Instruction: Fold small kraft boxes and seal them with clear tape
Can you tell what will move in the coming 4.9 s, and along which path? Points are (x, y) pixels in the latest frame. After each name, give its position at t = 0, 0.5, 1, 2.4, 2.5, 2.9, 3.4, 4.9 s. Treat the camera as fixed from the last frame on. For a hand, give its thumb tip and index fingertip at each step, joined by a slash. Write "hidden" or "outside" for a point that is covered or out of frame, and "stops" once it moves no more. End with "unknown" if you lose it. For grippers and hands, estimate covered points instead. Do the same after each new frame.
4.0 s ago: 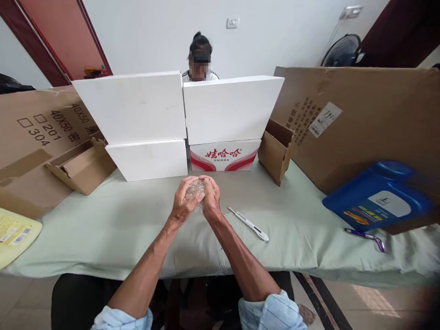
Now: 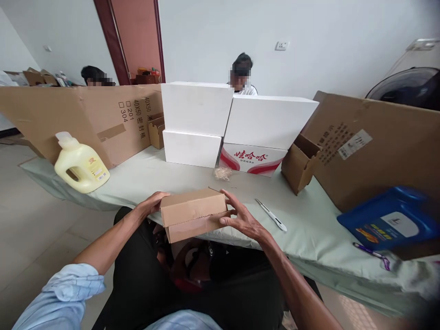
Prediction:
small kraft box: (195, 214) (185, 192) (187, 196) (188, 205) (188, 206) (189, 206) (189, 207) (191, 201)
white utility knife: (272, 215) (272, 215) hidden (204, 205) (203, 205) (204, 204) (204, 203) (248, 212)
left hand: (175, 193)/(169, 198) (159, 208)/(155, 186) (167, 213)/(157, 188) (169, 224)/(162, 199) (167, 224)/(168, 200) (167, 222)/(173, 205) (167, 221)/(172, 207) (167, 218)/(170, 203)
right hand: (220, 218)/(219, 189) (203, 183)/(203, 185) (228, 188)/(229, 189) (208, 206)/(207, 210) (208, 206)/(206, 209) (210, 204)/(213, 211) (208, 203)/(209, 207) (253, 214)/(252, 216)

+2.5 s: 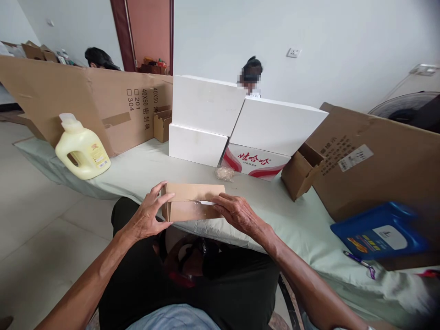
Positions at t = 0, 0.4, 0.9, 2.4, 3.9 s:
white utility knife: (212, 203) (212, 201) (212, 201) (248, 213) hidden
left hand: (170, 218)/(174, 194) (170, 216)/(178, 200) (170, 215)/(177, 202) (170, 212)/(175, 198) (172, 183)/(173, 181)
right hand: (215, 204)/(211, 207) (217, 203)/(219, 209) (214, 201)/(214, 205) (253, 215)/(251, 217) (212, 202)/(213, 192)

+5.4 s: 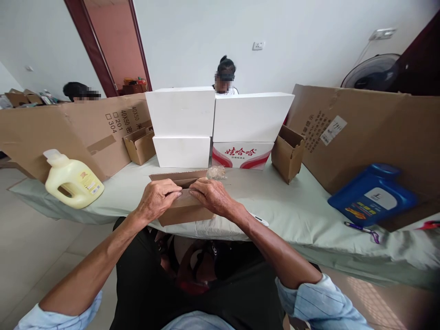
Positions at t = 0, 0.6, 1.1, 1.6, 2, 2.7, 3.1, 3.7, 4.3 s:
small kraft box: (184, 202) (185, 202) (183, 201) (182, 202) (190, 196) (187, 209) (188, 207) (195, 196) (201, 191)
left hand: (181, 191)/(185, 193) (180, 191)/(181, 194) (163, 188)/(170, 190) unknown
right hand: (190, 191)/(189, 192) (192, 188)/(190, 193) (190, 197)/(195, 196) (191, 216)/(201, 204) (209, 188)/(211, 186) (219, 224)/(231, 191) (212, 211)/(216, 196) (224, 190)/(220, 188) (242, 215)/(238, 218)

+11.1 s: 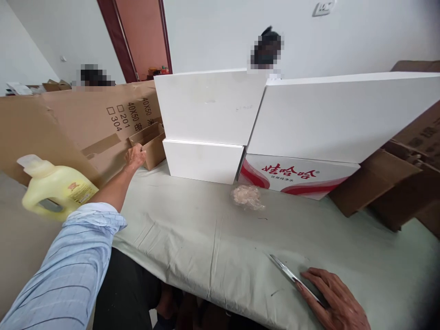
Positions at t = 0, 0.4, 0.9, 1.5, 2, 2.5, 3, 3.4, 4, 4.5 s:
small kraft box: hidden (136, 174) (124, 303) outside outside outside outside outside outside outside
white utility knife: (299, 280) (299, 280) (299, 280) (299, 280) (299, 280) (299, 280) (299, 280) (299, 280) (300, 276) outside
right hand: (303, 286)/(300, 275) (302, 281)/(303, 279) (254, 275)/(254, 251) (239, 329)/(235, 265) (247, 319)/(241, 263) (249, 318)/(242, 264) (261, 326)/(256, 256) (232, 264)/(228, 239) (300, 272)/(302, 273) (267, 324)/(247, 289)

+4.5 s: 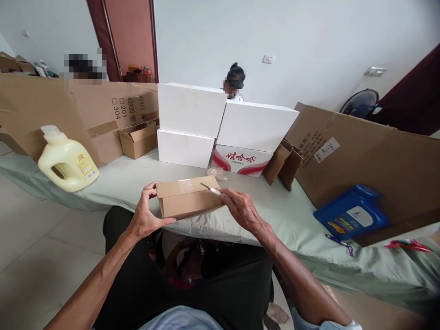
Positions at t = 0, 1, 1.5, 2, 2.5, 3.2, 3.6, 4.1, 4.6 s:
small kraft box: (188, 197) (193, 199) (194, 198) (194, 199) (193, 199) (193, 202) (193, 205) (189, 197) (189, 194)
white utility knife: (217, 192) (209, 200) (212, 198) (211, 197) (234, 192) (261, 219) (261, 219) hidden hidden
left hand: (175, 217)/(157, 193) (179, 218)/(165, 193) (180, 218)/(167, 193) (180, 218)/(167, 193) (178, 218)/(166, 191) (170, 225)/(170, 196) (170, 228)/(170, 190) (166, 190)/(170, 183) (167, 194)/(173, 184)
right hand: (222, 195)/(215, 194) (214, 201)/(211, 201) (215, 198)/(215, 201) (217, 193)/(218, 202) (237, 192)/(237, 195) (236, 203)/(234, 195) (215, 211)/(215, 209) (206, 209)/(212, 210) (199, 206)/(209, 197)

